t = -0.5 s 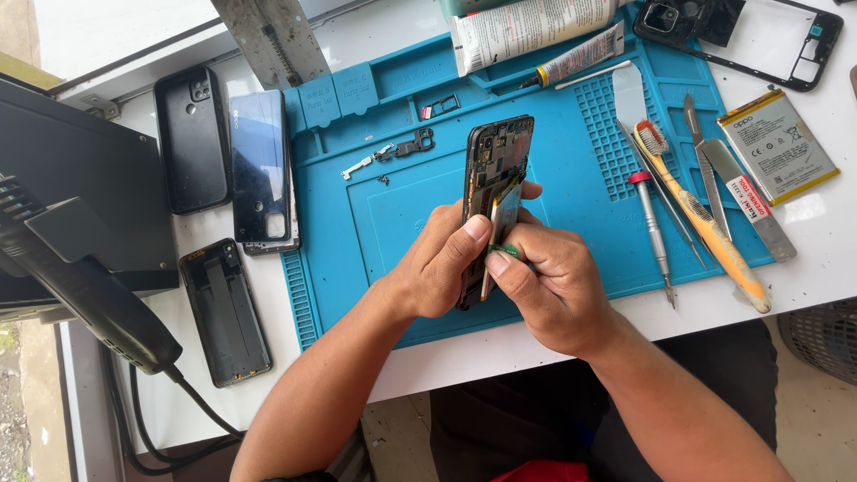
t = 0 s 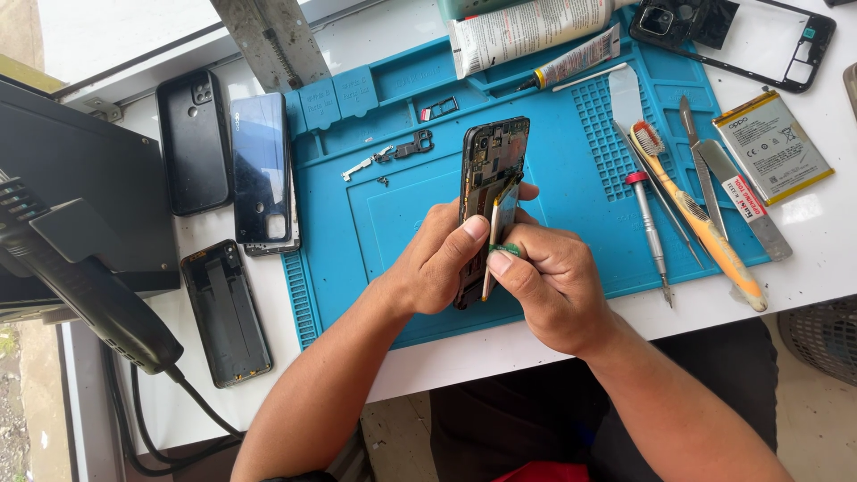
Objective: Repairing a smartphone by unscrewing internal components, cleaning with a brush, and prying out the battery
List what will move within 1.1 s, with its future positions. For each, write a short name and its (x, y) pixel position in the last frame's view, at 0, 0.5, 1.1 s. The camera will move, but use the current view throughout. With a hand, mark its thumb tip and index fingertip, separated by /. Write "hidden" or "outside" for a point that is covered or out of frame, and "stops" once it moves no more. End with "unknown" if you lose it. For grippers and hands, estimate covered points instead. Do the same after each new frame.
opened black smartphone: (485, 201) (480, 206) (452, 191)
silver phone battery with green pull tab: (501, 228) (507, 235) (511, 211)
left hand: (482, 219)/(529, 195) (472, 209)/(524, 190) (438, 196)/(427, 229)
right hand: (498, 256)/(499, 288) (516, 251)/(528, 285) (547, 220)/(545, 246)

